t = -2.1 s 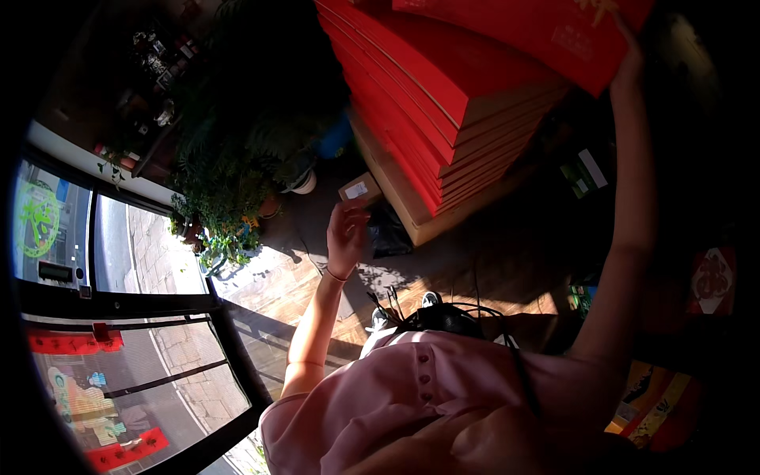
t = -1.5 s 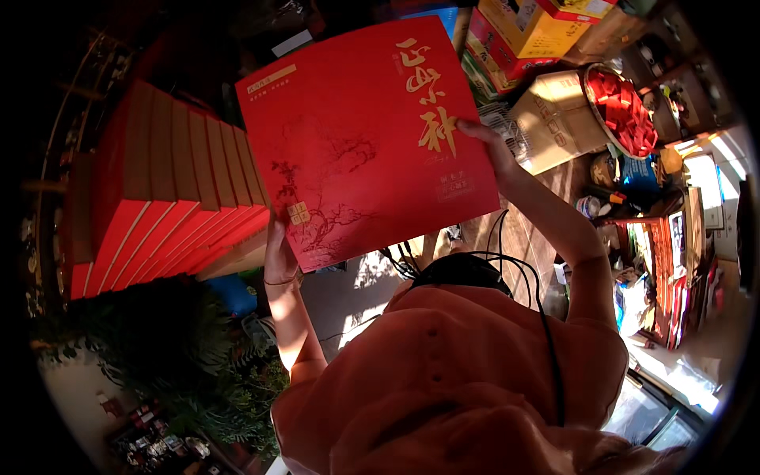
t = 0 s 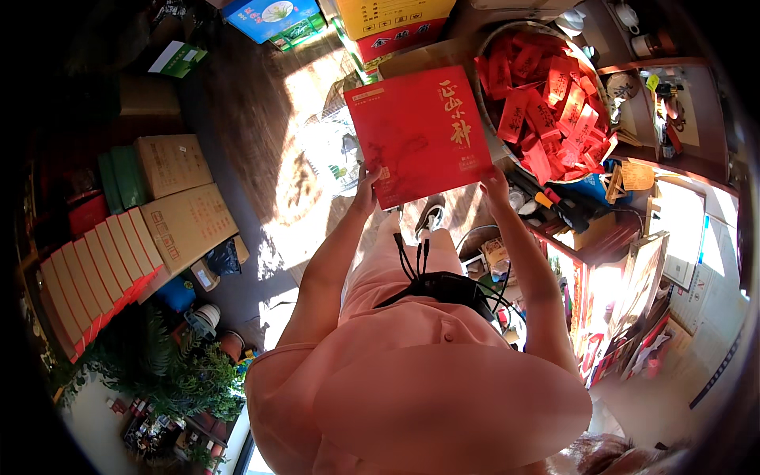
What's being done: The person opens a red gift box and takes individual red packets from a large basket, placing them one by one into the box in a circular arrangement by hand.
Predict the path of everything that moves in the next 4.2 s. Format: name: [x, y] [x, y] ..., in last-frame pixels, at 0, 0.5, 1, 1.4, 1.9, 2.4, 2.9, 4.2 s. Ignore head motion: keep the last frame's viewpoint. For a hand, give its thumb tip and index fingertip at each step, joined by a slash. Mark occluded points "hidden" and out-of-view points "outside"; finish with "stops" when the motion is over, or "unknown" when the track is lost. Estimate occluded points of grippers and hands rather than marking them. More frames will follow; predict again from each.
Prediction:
red gift box with hinged lid: [419, 134] [416, 131] [421, 132] [424, 133] [427, 126] [417, 103] [416, 102] [420, 96]
left hand: [378, 166]/[374, 157] [384, 199]/[379, 199] [399, 204]/[388, 209] [375, 201]/[382, 203] [389, 184]/[382, 175] [381, 174]/[375, 168] [378, 178]/[369, 170] [378, 173]/[362, 160]
right hand: [479, 172]/[483, 165] [478, 174]/[480, 167] [481, 176]/[487, 168] [495, 172]/[493, 171] [538, 103]/[527, 98] outside outside outside

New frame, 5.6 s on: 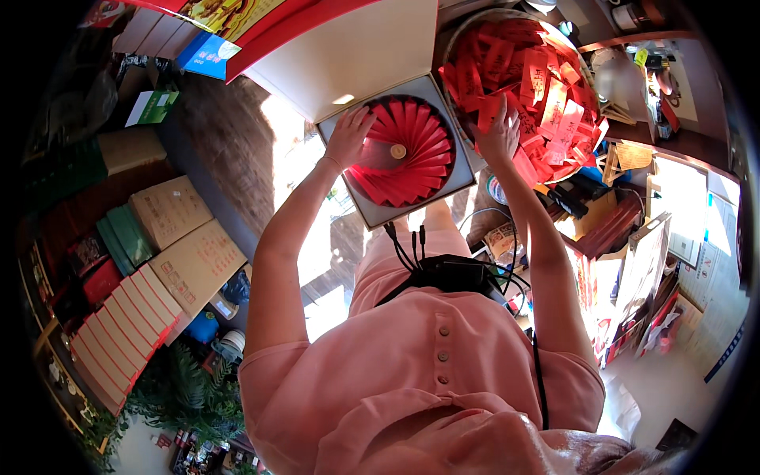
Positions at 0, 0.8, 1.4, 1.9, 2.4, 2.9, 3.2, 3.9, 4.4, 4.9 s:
red tea packet: [488, 113] [450, 133] [420, 121] [443, 139] [442, 136] [443, 139] [443, 140] [412, 110] [370, 118] [371, 129]
left hand: [361, 142]/[373, 114] [427, 151]/[425, 130] [396, 131]/[388, 119] [357, 134]/[371, 117] [358, 132]/[374, 118] [360, 132]/[371, 122] [357, 142]/[368, 128] [365, 154]/[377, 130] [363, 152]/[362, 138] [356, 151]/[355, 128]
right hand: [475, 124]/[506, 94] [455, 142]/[474, 107] [421, 139]/[424, 114] [434, 139]/[440, 128] [432, 136]/[438, 129] [434, 138]/[438, 132] [433, 138]/[437, 132] [405, 111]/[409, 103] [372, 121]/[375, 109] [376, 130]/[365, 107]

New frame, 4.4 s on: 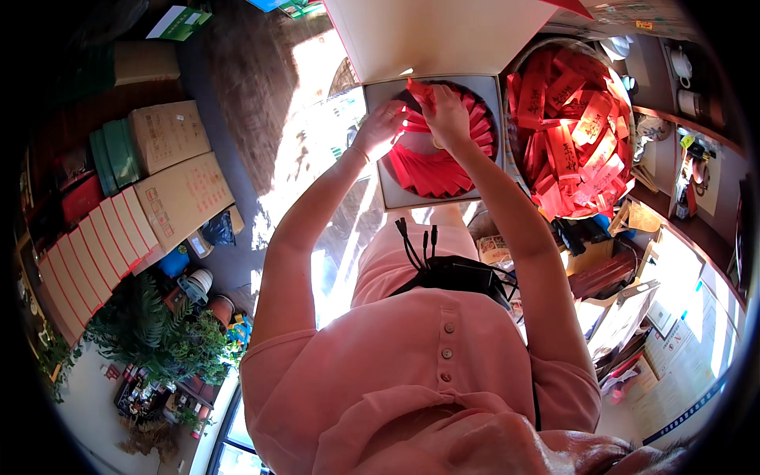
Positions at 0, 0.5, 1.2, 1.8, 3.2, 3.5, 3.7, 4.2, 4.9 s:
red tea packet: hidden hidden hidden hidden [488, 108] [510, 110] [502, 116] [488, 122] [466, 95]
left hand: [400, 129]/[404, 114] [393, 125]/[400, 102] [388, 125]/[404, 99] [399, 120]/[418, 95] [485, 108]/[489, 92] [434, 93]/[457, 79] [421, 107]/[453, 95] [419, 131]/[453, 98] [420, 129]/[450, 97]
right hand: [423, 101]/[430, 90] [423, 111]/[420, 84] [439, 145]/[436, 122] [491, 138]/[500, 116] [500, 103]/[507, 83] [522, 105]/[535, 99] [513, 112]/[523, 110] [495, 120]/[508, 120] [466, 91]/[480, 85]

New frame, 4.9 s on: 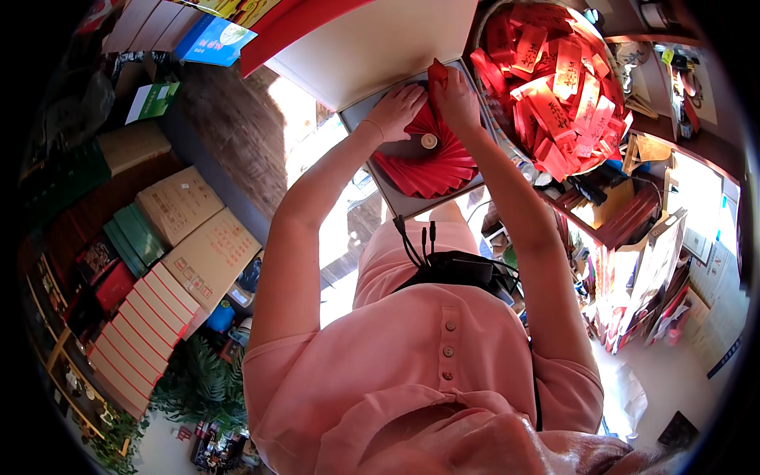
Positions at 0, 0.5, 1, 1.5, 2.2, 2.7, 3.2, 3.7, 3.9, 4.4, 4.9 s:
red tea packet: [438, 88] [431, 102] [435, 102] hidden hidden hidden hidden hidden hidden hidden hidden
red tea packet: hidden hidden hidden [548, 109] [548, 109] [548, 109] [548, 109] [548, 109] [552, 117] [520, 179] [517, 139]
left hand: [408, 134]/[425, 94] [405, 135]/[421, 96] [413, 136]/[424, 94] [422, 127]/[436, 97] [376, 161]/[372, 140] [382, 180]/[359, 155] [371, 174]/[350, 155] [381, 163]/[356, 142] [416, 157]/[398, 131] [498, 178]/[500, 158] [443, 125]/[461, 108]
right hand: [437, 84]/[448, 73] [429, 99]/[436, 81] [437, 100]/[443, 78] [435, 153]/[439, 122] [497, 168]/[493, 153] [507, 169]/[502, 159] [543, 119]/[557, 94] [550, 127]/[560, 93] [558, 135]/[564, 100] [534, 183]/[529, 141] [525, 145]/[538, 118]

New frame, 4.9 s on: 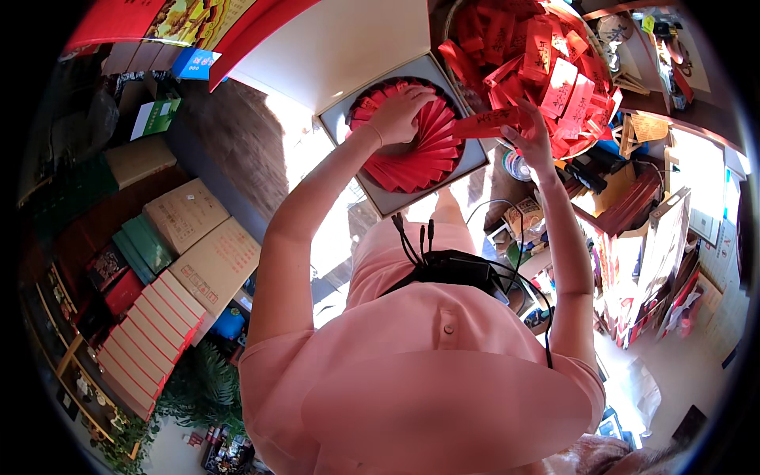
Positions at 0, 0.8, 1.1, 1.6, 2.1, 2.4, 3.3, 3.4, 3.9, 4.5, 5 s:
red tea packet: [487, 123] [447, 87] [440, 92] [433, 103] [430, 105] [429, 105] [436, 107] [436, 107] [438, 110] hidden hidden
left hand: [416, 120]/[432, 101] [414, 101]/[431, 91] [407, 102]/[428, 92] [406, 104]/[428, 91] unknown
right hand: [499, 129]/[511, 101] [452, 96]/[460, 66] [442, 101]/[441, 73] [435, 110]/[437, 81] [438, 104]/[440, 87] [438, 102]/[437, 91] [448, 116]/[448, 92] [450, 117]/[449, 93] [453, 117]/[450, 94] [449, 125]/[442, 101] [425, 135]/[430, 101]

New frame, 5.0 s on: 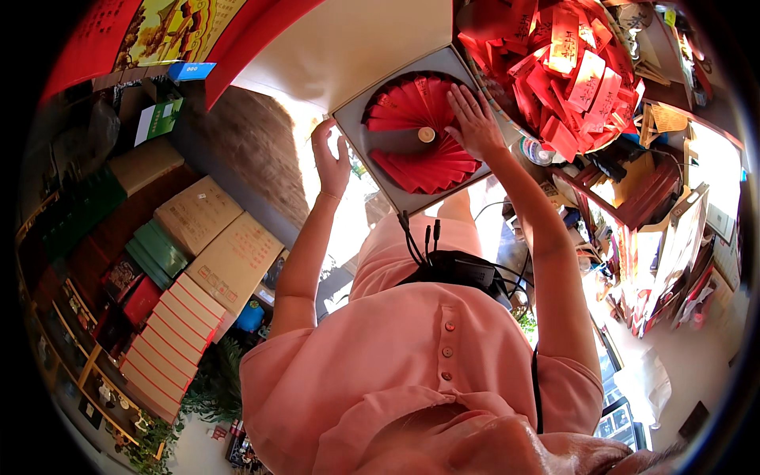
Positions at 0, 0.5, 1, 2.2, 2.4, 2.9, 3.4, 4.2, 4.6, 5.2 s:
red tea packet: [585, 81] [585, 81] [585, 81] [585, 81] [585, 81] [585, 81] [590, 82] [485, 121] [440, 172] [435, 183]
left hand: [342, 136]/[334, 120] [363, 154]/[353, 145] [377, 159]/[352, 142] [378, 175]/[354, 148] [381, 173]/[387, 156] [380, 170]/[390, 152] [420, 169]/[439, 151] [407, 160]/[408, 133] [395, 182]/[404, 172] [397, 184]/[410, 170]
right hand: [447, 127]/[451, 92] [443, 130]/[451, 94] [486, 149]/[485, 134] [431, 191]/[430, 184] [475, 157]/[476, 153] [594, 102]/[620, 104] [561, 87]/[597, 90] [485, 147]/[491, 111] [453, 166]/[439, 164] [449, 185]/[444, 178]

